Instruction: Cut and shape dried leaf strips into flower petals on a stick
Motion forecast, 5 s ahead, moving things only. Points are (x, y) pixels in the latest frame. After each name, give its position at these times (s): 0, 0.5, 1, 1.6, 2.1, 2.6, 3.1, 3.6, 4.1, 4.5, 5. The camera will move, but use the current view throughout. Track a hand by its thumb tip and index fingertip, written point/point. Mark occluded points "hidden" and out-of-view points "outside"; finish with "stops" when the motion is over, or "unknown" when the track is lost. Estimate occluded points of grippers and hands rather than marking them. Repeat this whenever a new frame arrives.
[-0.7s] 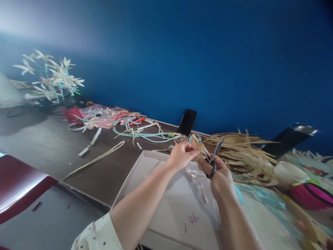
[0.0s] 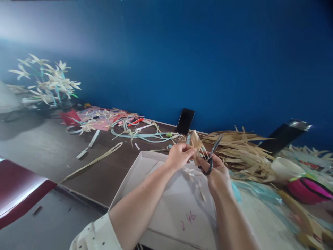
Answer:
black-handled scissors: (212, 154) (213, 154) (191, 165) (193, 164) stops
slit dried leaf piece: (198, 147) (199, 144) (182, 131) (183, 133) (183, 133) (183, 133) (183, 134) stops
left hand: (196, 150)/(194, 154) (195, 148)/(193, 152) (179, 136)/(179, 140) (182, 139)/(182, 143) stops
right hand: (199, 157)/(202, 153) (201, 157)/(204, 153) (186, 167)/(183, 161) (187, 163)/(184, 158) stops

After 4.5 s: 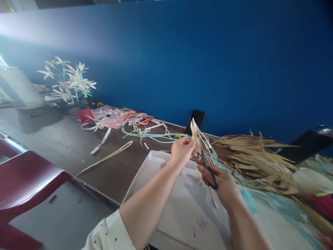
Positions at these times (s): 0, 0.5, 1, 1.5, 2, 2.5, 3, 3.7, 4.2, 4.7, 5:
black-handled scissors: (207, 167) (206, 167) (208, 166) (208, 166) (208, 166) (210, 165) (210, 165) (212, 165) stops
slit dried leaf piece: (197, 136) (198, 136) (201, 139) (201, 138) (201, 137) (206, 140) (206, 140) (209, 141) stops
left hand: (195, 141)/(194, 145) (196, 142)/(195, 146) (198, 144)/(198, 147) (198, 144)/(197, 147) (198, 144)/(197, 146) (202, 147)/(201, 149) stops

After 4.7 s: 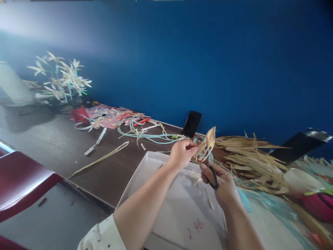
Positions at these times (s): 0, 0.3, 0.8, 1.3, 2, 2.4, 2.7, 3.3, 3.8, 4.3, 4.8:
black-handled scissors: (210, 166) (209, 166) (210, 167) (211, 167) (211, 167) (211, 167) (212, 166) (213, 166) (214, 165) (214, 165) (204, 169)
slit dried leaf piece: (208, 142) (207, 143) (208, 143) (208, 143) (209, 144) (209, 144) (210, 144) (212, 145) (214, 145) (215, 145) (203, 135)
left hand: (198, 148)/(198, 148) (199, 149)/(198, 150) (200, 150)/(199, 151) (200, 148)/(198, 150) (200, 147)/(198, 149) (202, 150)/(200, 149) (201, 152)/(199, 152) (201, 152)/(198, 153) (203, 153)/(199, 153) (202, 153)/(199, 153) (198, 148)/(198, 148)
right hand: (201, 165)/(198, 163) (201, 165)/(198, 166) (201, 165)/(199, 163) (202, 166)/(204, 176) (203, 166)/(205, 177) (203, 166)/(205, 176) (204, 165)/(206, 176) (206, 164)/(205, 174) (206, 164)/(204, 170) (206, 164)/(208, 175) (196, 169)/(193, 162)

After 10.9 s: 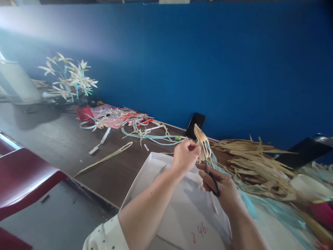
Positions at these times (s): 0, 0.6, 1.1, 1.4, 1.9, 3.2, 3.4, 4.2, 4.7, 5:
left hand: (200, 147)/(198, 151) (203, 151)/(201, 154) (202, 149)/(200, 152) (200, 147)/(199, 149) (201, 147)/(199, 148) (196, 144)/(195, 146) (195, 143)/(194, 145) (195, 142)/(194, 145) (196, 144)/(195, 146) (197, 145)/(196, 147)
right hand: (201, 172)/(197, 166) (203, 170)/(198, 165) (202, 172)/(198, 171) (201, 172)/(199, 175) (202, 172)/(197, 172) (200, 174)/(196, 167) stops

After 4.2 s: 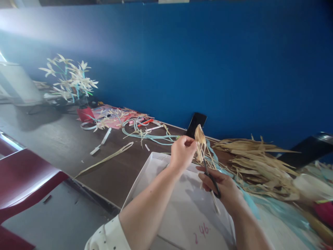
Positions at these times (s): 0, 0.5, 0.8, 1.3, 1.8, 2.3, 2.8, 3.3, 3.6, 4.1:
black-handled scissors: (207, 173) (208, 173) (209, 173) (214, 172) (215, 172) (215, 170) (217, 167) (233, 166) (230, 166) (228, 165)
slit dried leaf piece: (200, 141) (201, 142) (203, 143) (207, 148) (208, 151) (209, 150) (205, 149) (210, 151) (212, 152) (213, 156)
left hand: (196, 142)/(195, 144) (197, 143)/(196, 146) (198, 144)/(197, 147) (203, 149)/(202, 152) (206, 151)/(204, 154) (207, 151)/(204, 154) (202, 148)/(201, 151) (206, 151)/(204, 153) (208, 153)/(205, 155) (212, 154)/(209, 155)
right hand: (201, 174)/(197, 167) (201, 174)/(197, 167) (202, 173)/(197, 167) (206, 173)/(208, 185) (206, 172)/(210, 184) (206, 171)/(211, 185) (209, 168)/(207, 164) (219, 166)/(219, 155) (217, 167)/(218, 156) (215, 169)/(217, 160)

